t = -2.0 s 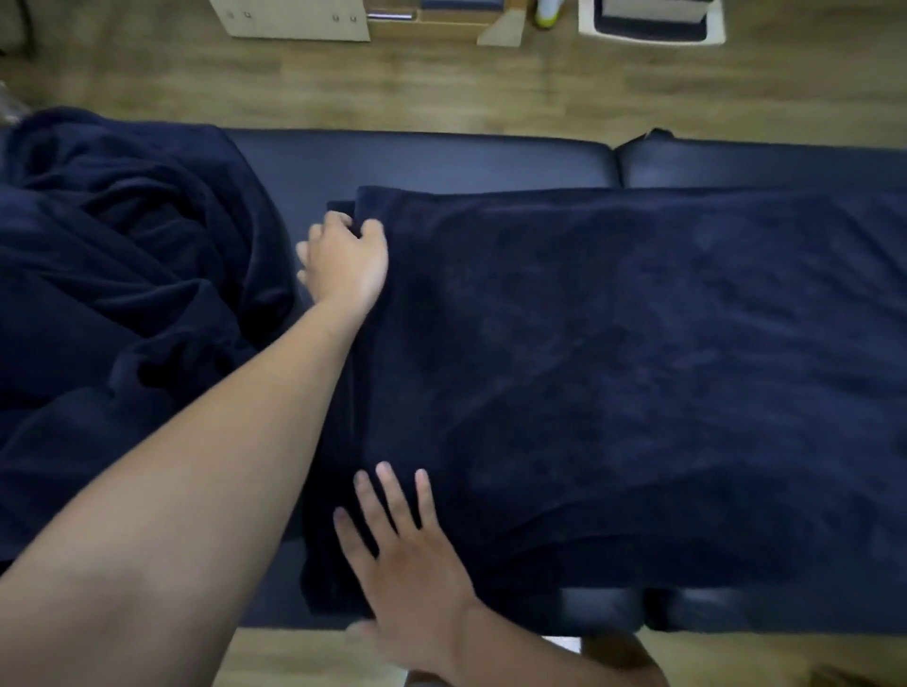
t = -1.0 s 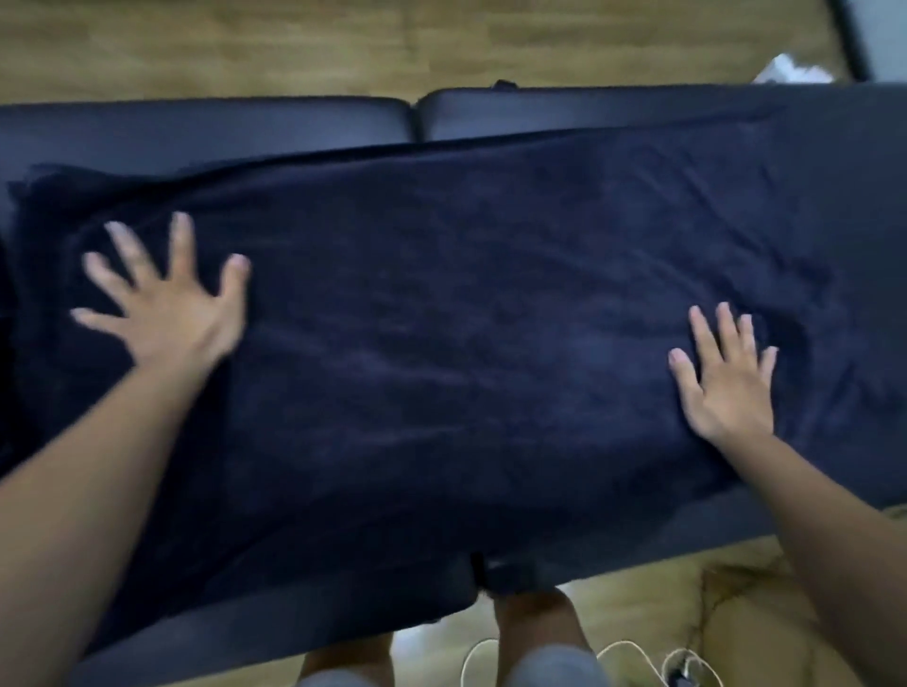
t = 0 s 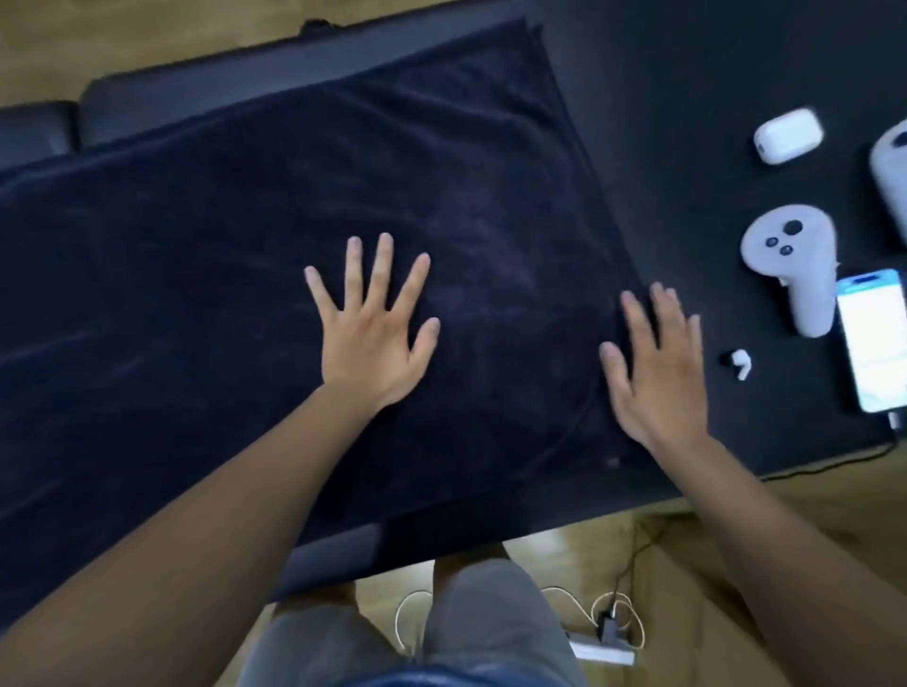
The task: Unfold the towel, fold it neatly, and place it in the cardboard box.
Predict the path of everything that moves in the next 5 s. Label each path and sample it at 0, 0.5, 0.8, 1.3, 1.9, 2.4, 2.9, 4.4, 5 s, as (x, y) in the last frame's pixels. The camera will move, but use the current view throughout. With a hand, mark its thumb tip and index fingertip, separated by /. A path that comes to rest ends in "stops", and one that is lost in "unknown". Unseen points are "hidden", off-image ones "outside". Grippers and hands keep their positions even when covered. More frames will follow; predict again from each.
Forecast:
navy blue towel: (213, 312) (262, 294) (255, 308) (335, 290) (175, 305) (36, 401) (15, 432) (263, 332) (224, 336)
left hand: (431, 322)/(413, 263) (342, 270)/(295, 230) (395, 248)/(358, 197) (7, 212)/outside outside outside outside (169, 483)/(141, 421) (124, 476)/(85, 452)
right hand: (611, 345)/(632, 300) (643, 369)/(664, 343) (430, 203)/(422, 147) (483, 123)/(513, 74) (33, 348)/(15, 300) outside outside (90, 156)/(61, 85) (34, 287)/(46, 201)

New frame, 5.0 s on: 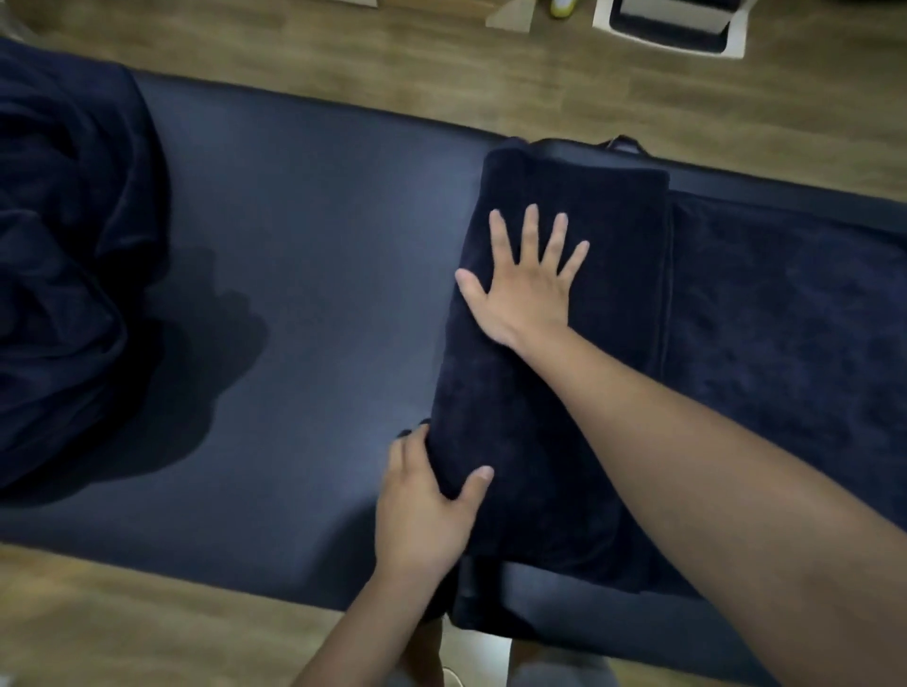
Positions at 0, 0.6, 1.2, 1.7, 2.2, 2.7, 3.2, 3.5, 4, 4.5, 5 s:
navy blue towel: (638, 382) (523, 404) (611, 426) (636, 434) (616, 434) (622, 439) (634, 446) (747, 438) (794, 463) (755, 394) (718, 407)
left hand: (486, 461)/(431, 418) (341, 459)/(296, 430) (629, 597)/(635, 505) (623, 520)/(605, 451) (586, 514)/(570, 439) (550, 495)/(534, 432) (530, 511)/(495, 428) outside/(731, 531) outside/(809, 614) (594, 497)/(670, 431) (612, 457)/(527, 435)
right hand: (463, 269)/(503, 211) (421, 228)/(426, 196) (670, 283)/(673, 273) (667, 281)/(737, 235) (593, 309)/(608, 261) (591, 309)/(616, 260) (546, 307)/(595, 264) (771, 342)/(780, 293) (863, 363)/(861, 345) (895, 366)/(883, 372) (867, 404)/outside

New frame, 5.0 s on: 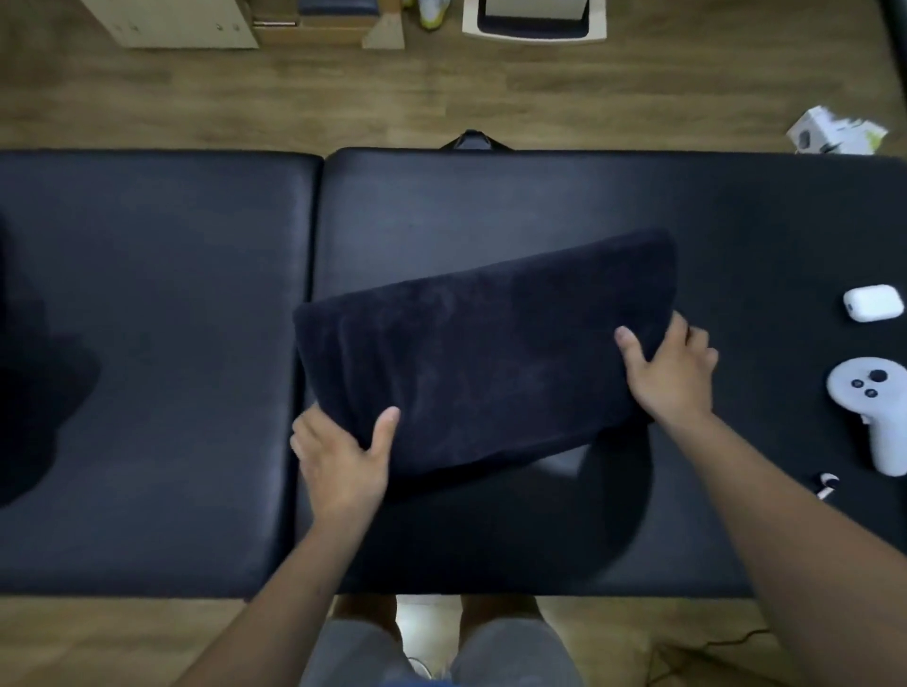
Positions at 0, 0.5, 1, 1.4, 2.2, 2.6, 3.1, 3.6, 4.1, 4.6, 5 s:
navy blue towel: (496, 357) (518, 384) (499, 396) (493, 397) (504, 388) (500, 388) (492, 385) (501, 397) (500, 399) (490, 390) (504, 417)
left hand: (398, 416)/(332, 412) (401, 447)/(358, 444) (455, 375)/(431, 328) (405, 335)/(337, 301) (393, 378)/(332, 324) (344, 337)/(325, 340) (413, 317)/(366, 281) (458, 386)/(444, 335) (387, 376)/(337, 324) (347, 386)/(316, 374) (354, 411)/(352, 398)
right hand: (623, 331)/(668, 320) (662, 340)/(700, 332) (557, 355)/(576, 309) (580, 341)/(607, 303) (646, 419)/(701, 392) (641, 384)/(672, 387) (558, 346)/(574, 303) (474, 394)/(479, 343) (596, 384)/(627, 339) (628, 419)/(676, 423) (647, 530)/(680, 511)

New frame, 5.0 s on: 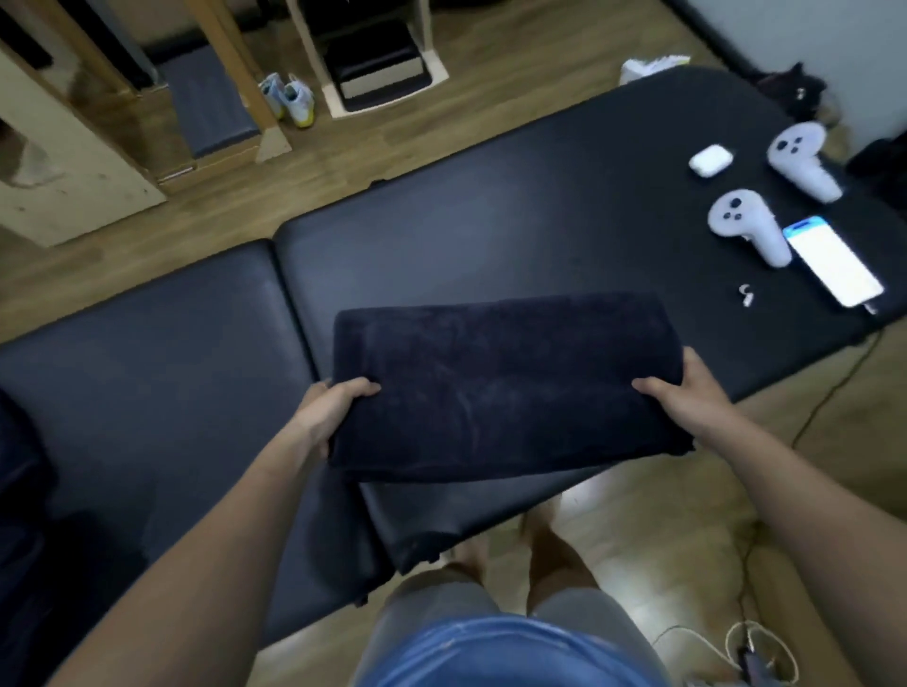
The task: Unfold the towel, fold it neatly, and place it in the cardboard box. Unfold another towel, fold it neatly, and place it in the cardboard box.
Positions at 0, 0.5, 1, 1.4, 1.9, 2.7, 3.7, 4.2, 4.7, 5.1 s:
navy blue towel: (507, 388) (802, 496) outside outside outside outside outside outside outside hidden
left hand: (379, 389)/(373, 387) (778, 372)/(760, 357) outside outside outside outside outside outside outside outside
right hand: (634, 377)/(652, 355) outside outside outside outside outside outside outside outside outside

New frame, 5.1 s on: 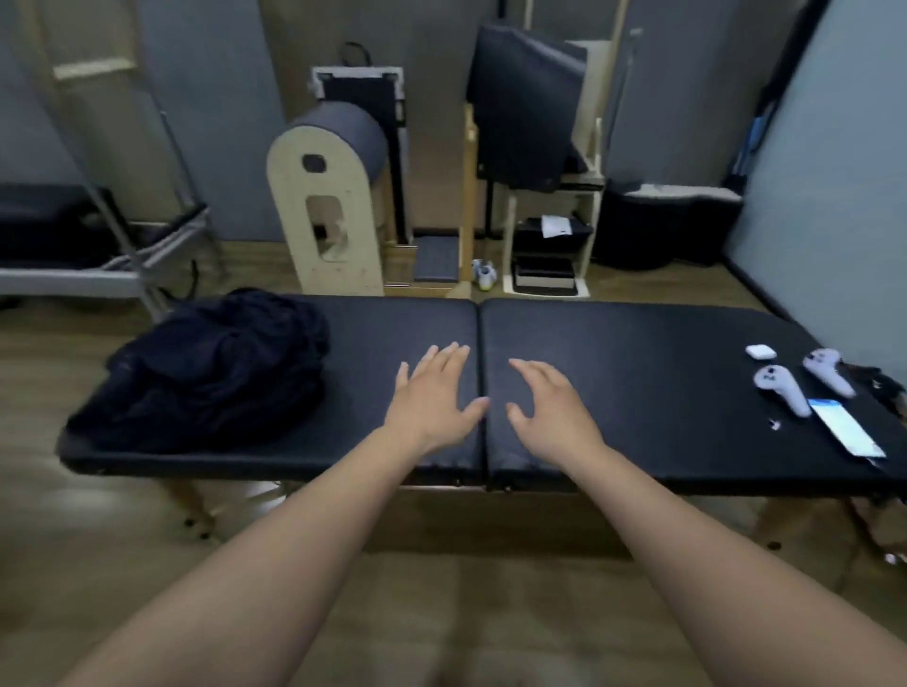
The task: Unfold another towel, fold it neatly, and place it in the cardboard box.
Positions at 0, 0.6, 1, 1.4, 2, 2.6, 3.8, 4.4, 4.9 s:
navy blue towel with white logo: (234, 361) (234, 361) (234, 361) (226, 357) (230, 331) (428, 313) (425, 355) (465, 365) (447, 369)
left hand: (486, 393)/(465, 340) (313, 345)/(274, 323) (262, 339)/(223, 328) (206, 337)/(176, 329) (238, 231)/(246, 232) (451, 330)/(455, 333) (457, 352)/(453, 352) (433, 376)/(429, 373) (357, 333)/(363, 333)
right hand: (508, 399)/(513, 355) (342, 332)/(330, 308) (287, 326)/(273, 306) (219, 326)/(214, 312) (254, 248)/(259, 258) (580, 293)/(576, 289) (512, 339)/(520, 340) (659, 295)/(670, 301) (506, 396)/(517, 370)

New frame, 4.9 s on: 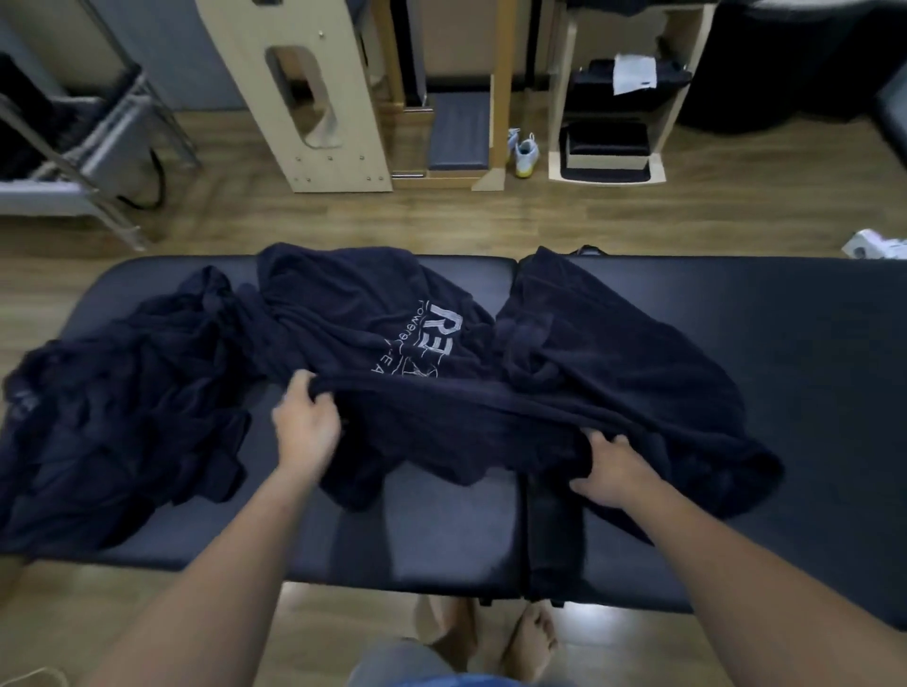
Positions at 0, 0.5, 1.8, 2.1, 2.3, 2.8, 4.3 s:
navy blue towel with white logo: (475, 375) (419, 386) (508, 204) (519, 357) (502, 393) (503, 390) (464, 359)
left hand: (321, 396)/(332, 392) (191, 448)/(231, 454) (301, 237)/(314, 214) (428, 449)/(436, 420) (453, 465)/(509, 483) (362, 433)/(370, 420) (558, 450)/(591, 477)
right hand: (566, 480)/(584, 420) (644, 474)/(667, 476) outside (690, 425)/(662, 451) (548, 477)/(515, 499) (731, 420)/(690, 412) (591, 461)/(567, 453)

